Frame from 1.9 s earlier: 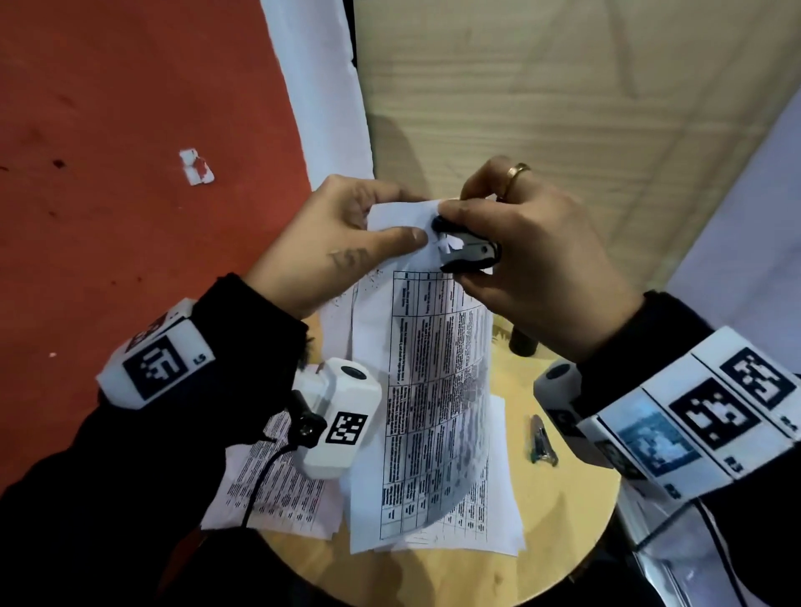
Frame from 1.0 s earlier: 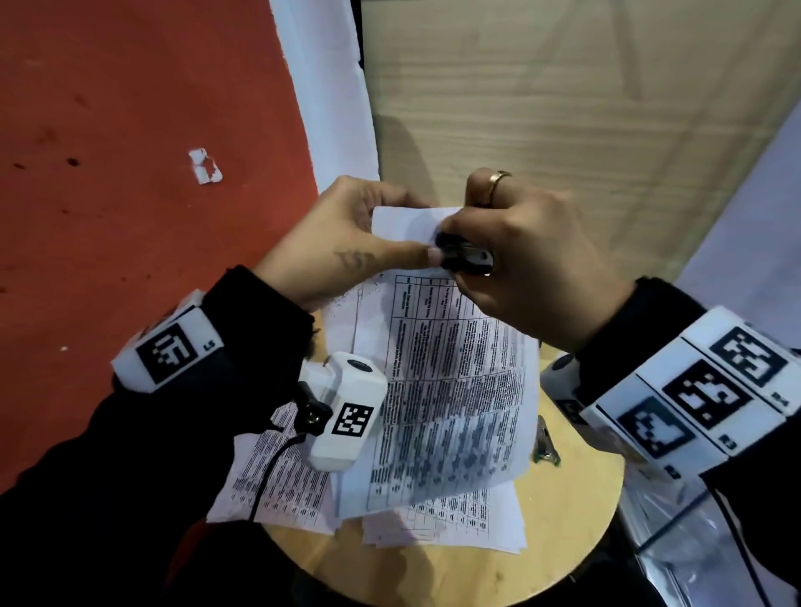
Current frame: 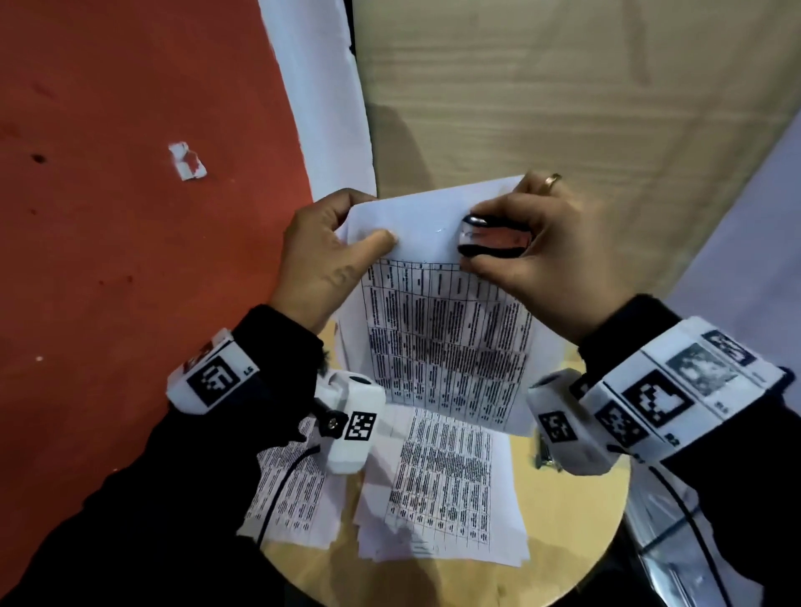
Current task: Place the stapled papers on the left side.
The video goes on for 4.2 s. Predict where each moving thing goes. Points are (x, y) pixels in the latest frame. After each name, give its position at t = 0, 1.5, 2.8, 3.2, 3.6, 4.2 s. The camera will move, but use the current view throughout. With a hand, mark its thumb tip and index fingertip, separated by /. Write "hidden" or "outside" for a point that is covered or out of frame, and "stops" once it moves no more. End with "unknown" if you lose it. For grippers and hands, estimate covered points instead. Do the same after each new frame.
small black staple remover: (494, 237) (459, 282) (456, 285) (457, 291) (462, 296) (477, 275)
set of printed sheets: (444, 319) (444, 390) (455, 402) (447, 421) (441, 430) (466, 394)
left hand: (404, 229)/(397, 214) (433, 266)/(425, 276) (430, 268)/(436, 280) (434, 269)/(439, 282) (444, 272)/(444, 291) (448, 278)/(441, 286)
right hand: (466, 247)/(461, 218) (451, 297)/(439, 248) (450, 284)/(438, 264) (448, 291)/(444, 281) (454, 299)/(451, 283) (459, 288)/(451, 260)

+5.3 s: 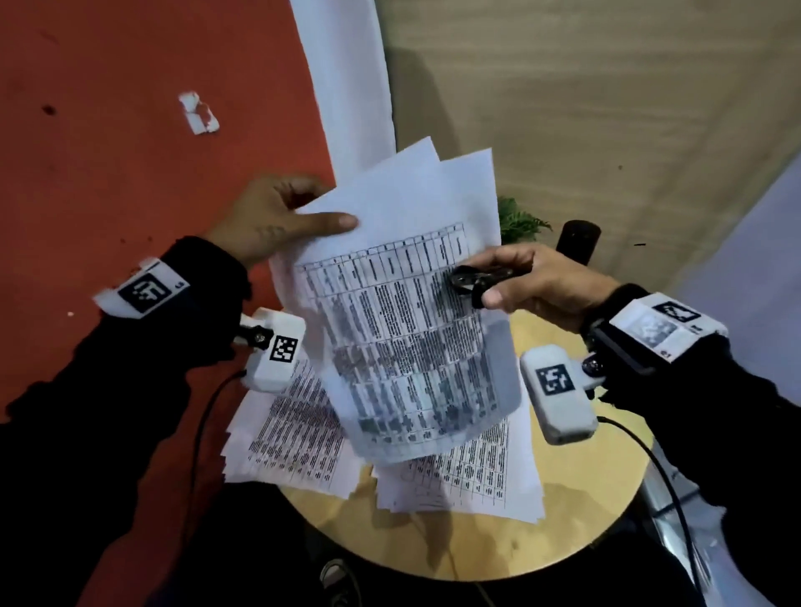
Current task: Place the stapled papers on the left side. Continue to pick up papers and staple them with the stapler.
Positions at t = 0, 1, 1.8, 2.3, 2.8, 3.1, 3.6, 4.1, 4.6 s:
small black staple remover: (482, 280) (485, 455) (492, 459) (492, 460) (492, 460) (492, 460) (492, 460) (491, 461) (522, 319)
set of printed sheets: (398, 313) (301, 443) stops
set of printed sheets: (457, 463) (457, 463) (457, 463) (457, 463) (457, 463) (457, 463) (480, 373) (482, 361) (474, 300)
left hand: (354, 220)/(354, 216) (294, 378)/(274, 354) (447, 401)/(408, 380) (433, 385)/(408, 377) (438, 386)/(412, 371) (425, 377)/(407, 385) (429, 378)/(415, 377) (420, 367)/(412, 374) (414, 304)/(404, 298)
right hand: (503, 307)/(461, 273) (477, 468)/(485, 454) (479, 471)/(483, 447) (477, 472)/(483, 447) (477, 471)/(483, 451) (476, 472)/(483, 447) (477, 470)/(486, 439) (477, 467)/(487, 441) (517, 331)/(517, 317)

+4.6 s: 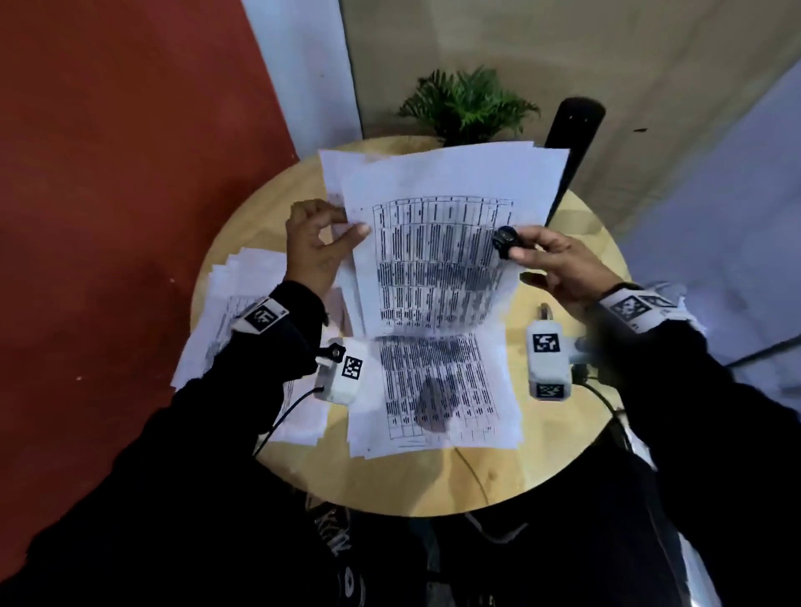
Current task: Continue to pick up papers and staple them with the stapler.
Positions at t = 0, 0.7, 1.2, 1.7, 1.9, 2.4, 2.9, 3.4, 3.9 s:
small black staple remover: (507, 242) (614, 192) (700, 162) (494, 178) (492, 185) (476, 200) (507, 155) (555, 140) (648, 34)
set of printed sheets: (438, 250) (459, 165) (472, 228) (413, 396) (428, 400) (409, 402) (437, 352) (463, 342) (493, 240)
left hand: (369, 228)/(356, 221) (364, 69)/outside (379, 117)/(376, 97) (441, 59)/(348, 165) (491, 50)/(371, 156) (487, 41)/(379, 159) (455, 139)/(459, 147) (456, 150)/(477, 131) (389, 74)/(357, 111)
right hand: (501, 261)/(500, 238) (682, 237)/(592, 171) (635, 205)/(648, 154) (472, 223)/(448, 102) (467, 233)/(439, 118) (466, 218)/(443, 141) (473, 191)/(466, 136) (472, 169)/(478, 59) (532, 63)/outside

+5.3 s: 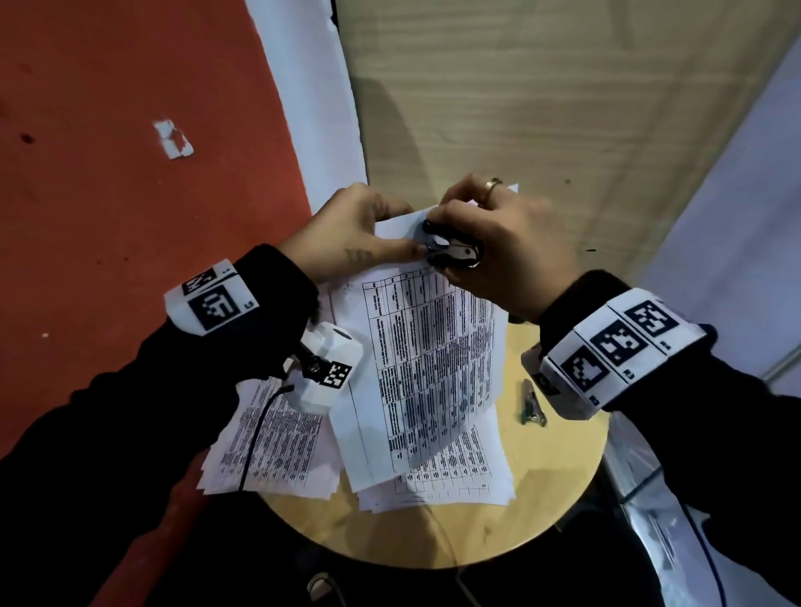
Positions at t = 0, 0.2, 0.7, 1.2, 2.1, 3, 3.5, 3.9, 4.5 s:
small black staple remover: (453, 245) (447, 249) (459, 246) (462, 247) (454, 250) (489, 221) (477, 276) (499, 240) (461, 339)
set of printed sheets: (425, 344) (425, 351) (420, 342) (424, 343) (439, 356) (448, 293) (407, 292) (420, 258) (283, 347)
left hand: (439, 247)/(424, 245) (436, 251)/(423, 247) (434, 250)/(432, 243) (443, 240)/(429, 245) (437, 254)/(432, 248) (420, 215)/(414, 224) (390, 229)/(382, 241) (341, 211)/(319, 188) (251, 335)/(246, 328)
right hand: (438, 257)/(429, 228) (439, 257)/(428, 235) (442, 267)/(435, 224) (448, 263)/(439, 221) (443, 258)/(435, 241) (447, 232)/(463, 192) (455, 304)/(452, 267) (497, 270)/(480, 227) (443, 347)/(450, 334)

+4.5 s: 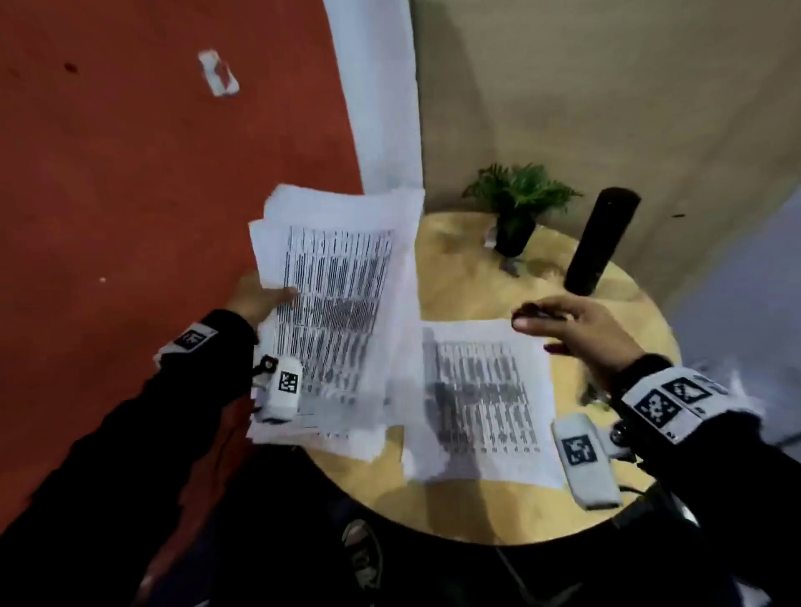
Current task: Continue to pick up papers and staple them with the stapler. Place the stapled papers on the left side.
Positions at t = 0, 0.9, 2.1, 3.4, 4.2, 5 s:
small black staple remover: (536, 313) (508, 423) (551, 290) (631, 221) (515, 192) (525, 198)
set of printed sheets: (338, 310) (351, 423) stops
set of printed sheets: (479, 398) (479, 398) (495, 305) (538, 254) (497, 285) (516, 309)
left hand: (300, 292)/(295, 285) (436, 360)/(407, 348) (447, 282)/(447, 270) (475, 179)/(474, 158) (502, 136)/(485, 179) (506, 137)/(510, 166)
right hand: (514, 321)/(520, 306) (494, 434)/(513, 425) (553, 297)/(544, 288) (662, 243)/(624, 208) (504, 216)/(496, 157) (508, 210)/(498, 164)

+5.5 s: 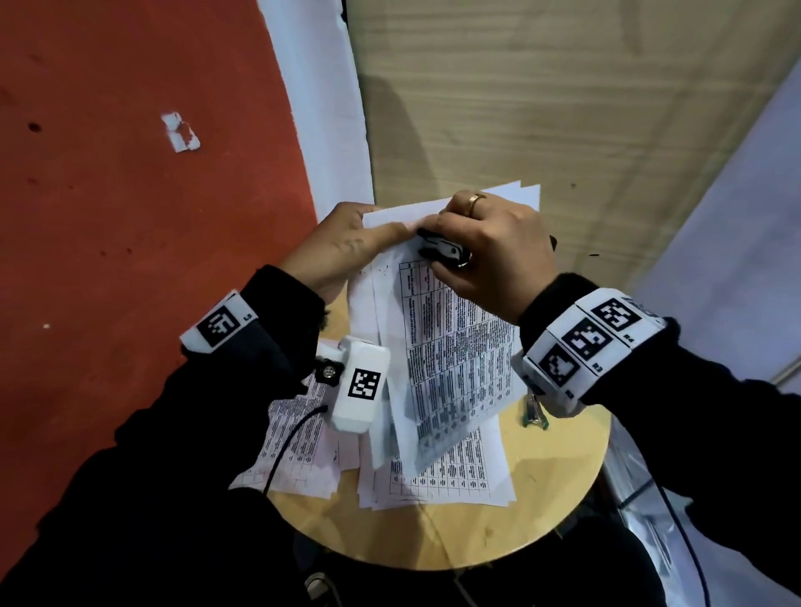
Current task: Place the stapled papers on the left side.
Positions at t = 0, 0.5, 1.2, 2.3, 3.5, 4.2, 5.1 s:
small black staple remover: (443, 248) (455, 241) (478, 240) (468, 240) (444, 249) (460, 240) (476, 228)
set of printed sheets: (451, 328) (446, 322) (417, 266) (411, 327) (424, 328) (416, 329) (425, 274)
left hand: (421, 229)/(428, 232) (424, 238)/(430, 221) (407, 212)/(403, 217) (420, 251)/(405, 251) (419, 214)/(396, 251) (428, 240)/(433, 233) (434, 214)/(428, 212)
right hand: (430, 261)/(422, 232) (431, 250)/(428, 215) (452, 255)/(458, 224) (439, 264)/(438, 220) (437, 253)/(429, 229) (431, 248)/(433, 219) (435, 237)/(449, 208)

